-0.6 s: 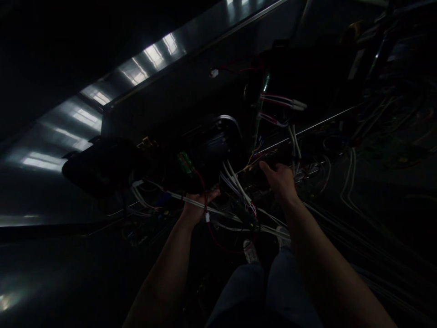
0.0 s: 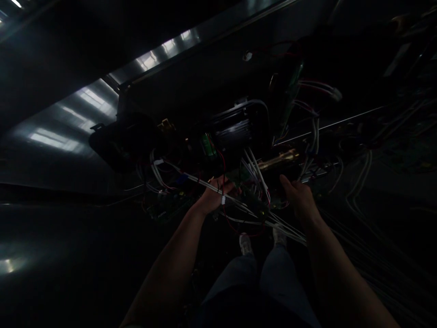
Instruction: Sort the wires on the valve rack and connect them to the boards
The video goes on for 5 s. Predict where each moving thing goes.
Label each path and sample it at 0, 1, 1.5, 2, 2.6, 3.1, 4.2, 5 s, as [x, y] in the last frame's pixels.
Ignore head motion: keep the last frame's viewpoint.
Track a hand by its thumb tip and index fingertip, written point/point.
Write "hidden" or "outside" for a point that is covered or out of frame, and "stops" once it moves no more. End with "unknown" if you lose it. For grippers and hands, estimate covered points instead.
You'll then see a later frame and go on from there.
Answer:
small green circuit board with wires: [244, 182] [254, 169] [254, 169] [255, 169] [253, 169] [254, 169] [255, 169] hidden
left hand: [239, 183]/[237, 188] [235, 184]/[239, 184] [235, 184]/[237, 183] [236, 183]/[239, 182] [235, 182]/[240, 183] [238, 182]/[241, 182] [240, 181]/[241, 181] [165, 213]/[173, 211]

